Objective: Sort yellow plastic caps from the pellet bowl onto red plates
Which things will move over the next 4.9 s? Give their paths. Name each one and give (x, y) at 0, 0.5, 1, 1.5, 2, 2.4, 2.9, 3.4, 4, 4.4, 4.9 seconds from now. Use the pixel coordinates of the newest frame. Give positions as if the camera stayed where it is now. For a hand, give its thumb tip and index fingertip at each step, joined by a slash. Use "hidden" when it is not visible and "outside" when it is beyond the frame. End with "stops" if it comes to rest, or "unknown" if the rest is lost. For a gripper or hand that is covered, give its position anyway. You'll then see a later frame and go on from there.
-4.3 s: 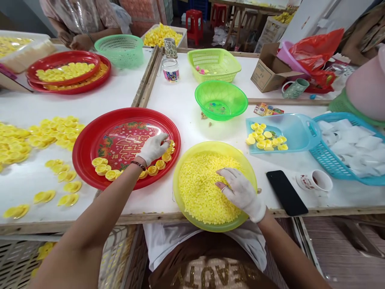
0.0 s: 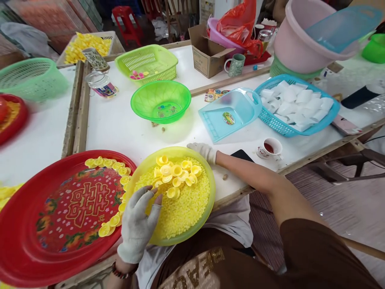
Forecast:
yellow plastic cap: hidden (152, 183) (122, 210) (135, 209) (161, 205) (163, 204) (155, 208) (68, 248) (77, 255) stops
left hand: (159, 197)/(156, 190) (161, 189)/(152, 175) (139, 204)/(140, 197) (148, 207)/(143, 196) (172, 203)/(168, 197) (174, 204)/(170, 194) (170, 206)/(167, 195) (86, 242)/(83, 232) (126, 218)/(127, 209) (171, 201)/(167, 196) (171, 207)/(168, 200)
right hand: (189, 157)/(189, 152) (154, 185)/(154, 174) (164, 243)/(158, 242) (164, 208)/(166, 204) (159, 174)/(166, 180) (164, 170)/(172, 177) (164, 200)/(163, 201) (175, 206)/(173, 209) (166, 211)/(174, 211) (166, 177)/(172, 188) (165, 176)/(169, 186)

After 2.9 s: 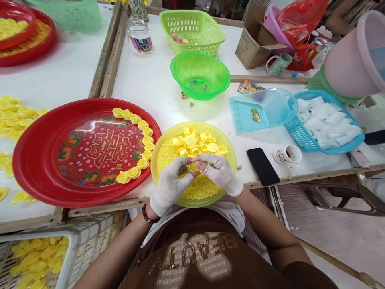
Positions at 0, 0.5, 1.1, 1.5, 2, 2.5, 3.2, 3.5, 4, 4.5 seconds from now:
yellow plastic cap: (194, 166) (102, 177) (112, 185) stops
yellow plastic cap: hidden hidden hidden (191, 165) (195, 169) (152, 168) (113, 184) (98, 189) stops
left hand: (195, 172)/(192, 162) (112, 179)/(108, 170) (153, 169)/(153, 163) (192, 170)/(188, 164) (194, 174)/(192, 167) (156, 173)/(153, 162) (126, 178)/(123, 170) (192, 164)/(189, 160) (192, 173)/(193, 165) (187, 172)/(186, 164)
right hand: (196, 164)/(193, 165) (196, 175)/(193, 177) (189, 175)/(194, 179) (206, 144)/(206, 156) (209, 141)/(206, 153) (193, 176)/(196, 176) (195, 159)/(200, 167) (209, 134)/(209, 146) (207, 135)/(204, 146) (189, 168)/(187, 168)

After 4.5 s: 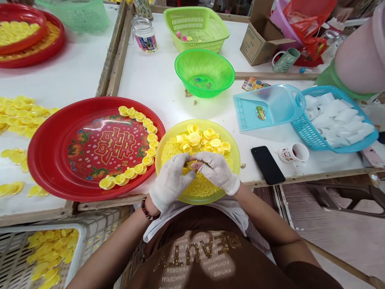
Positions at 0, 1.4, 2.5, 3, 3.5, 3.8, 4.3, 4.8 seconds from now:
yellow plastic cap: (191, 164) (92, 184) stops
yellow plastic cap: hidden hidden (199, 165) (194, 164) (68, 178) (74, 184) (77, 181) (77, 181)
left hand: (191, 169)/(191, 161) (185, 147)/(188, 145) (193, 171)/(193, 173) (196, 168)/(195, 162) (77, 179)/(76, 175) (77, 185)/(81, 176) (185, 141)/(180, 132) (194, 171)/(191, 157)
right hand: (194, 164)/(191, 165) (208, 140)/(206, 151) (212, 130)/(207, 145) (208, 148)/(211, 159) (193, 184)/(196, 180) (190, 187)/(195, 181) (199, 156)/(204, 165) (206, 136)/(204, 150)

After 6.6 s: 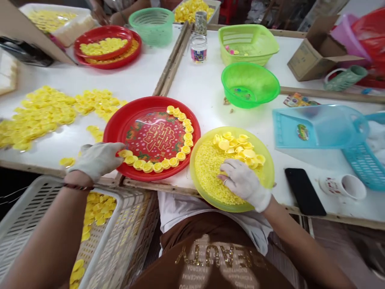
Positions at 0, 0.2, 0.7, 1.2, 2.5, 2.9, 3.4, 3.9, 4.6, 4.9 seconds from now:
yellow plastic cap: (140, 155) (126, 153) stops
yellow plastic cap: hidden hidden (223, 154) (224, 162) (153, 142) (121, 145) stops
yellow plastic cap: hidden hidden hidden hidden hidden hidden hidden (229, 161) (229, 160) (237, 163)
right hand: (219, 177)/(222, 177) (212, 186)/(217, 180) (239, 157)/(239, 166) (243, 134)/(239, 143) (213, 184)/(218, 177) (212, 188)/(218, 182) (228, 162)/(230, 172) (248, 139)/(242, 152) (249, 140)/(246, 151) (234, 156)/(233, 164)

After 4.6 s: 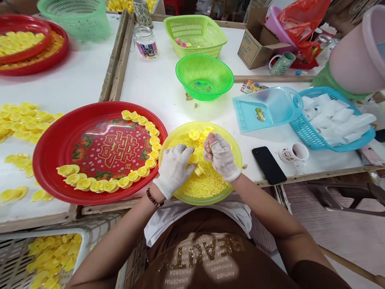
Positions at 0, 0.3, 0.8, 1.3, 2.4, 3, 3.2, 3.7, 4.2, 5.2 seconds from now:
yellow plastic cap: (194, 158) (197, 160) (112, 150) (73, 162) (70, 162) stops
yellow plastic cap: hidden hidden (190, 177) (181, 171) (186, 167) (200, 167) (194, 167) (194, 166) (184, 164) (65, 153)
left hand: (193, 164)/(191, 154) (196, 164)/(195, 157) (117, 152)/(116, 144) (75, 161)/(66, 161) (185, 169)/(185, 163) (200, 172)/(198, 165) (194, 170)/(193, 163) (194, 170)/(194, 165) (185, 168)/(186, 159) (140, 143)/(134, 137)
right hand: (208, 134)/(210, 144) (198, 152)/(200, 160) (197, 174)/(198, 171) (187, 172)/(185, 171) (191, 183)/(199, 181) (216, 132)/(212, 148) (210, 144)/(212, 155) (202, 164)/(200, 161) (205, 167)/(201, 167) (188, 175)/(195, 180)

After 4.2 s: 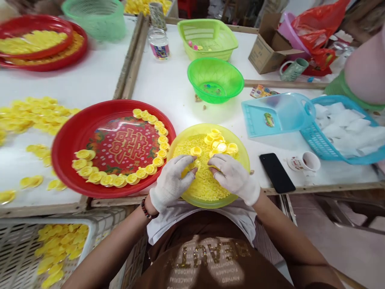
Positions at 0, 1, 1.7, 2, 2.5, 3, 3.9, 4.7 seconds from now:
yellow plastic cap: (194, 164) (85, 145) stops
yellow plastic cap: (196, 151) (196, 151) (201, 159) (197, 158) hidden hidden (95, 137) (95, 137)
yellow plastic cap: hidden hidden hidden hidden hidden hidden (210, 161) (200, 166)
left hand: (194, 168)/(195, 160) (152, 140)/(146, 134) (201, 163)/(199, 156) (196, 162)/(196, 153) unknown
right hand: (213, 169)/(209, 169) (195, 176)/(202, 181) (218, 129)/(218, 142) (207, 164)/(214, 170) (204, 180)/(203, 178) (191, 190)/(197, 183) (233, 130)/(224, 144) (207, 165)/(205, 165)

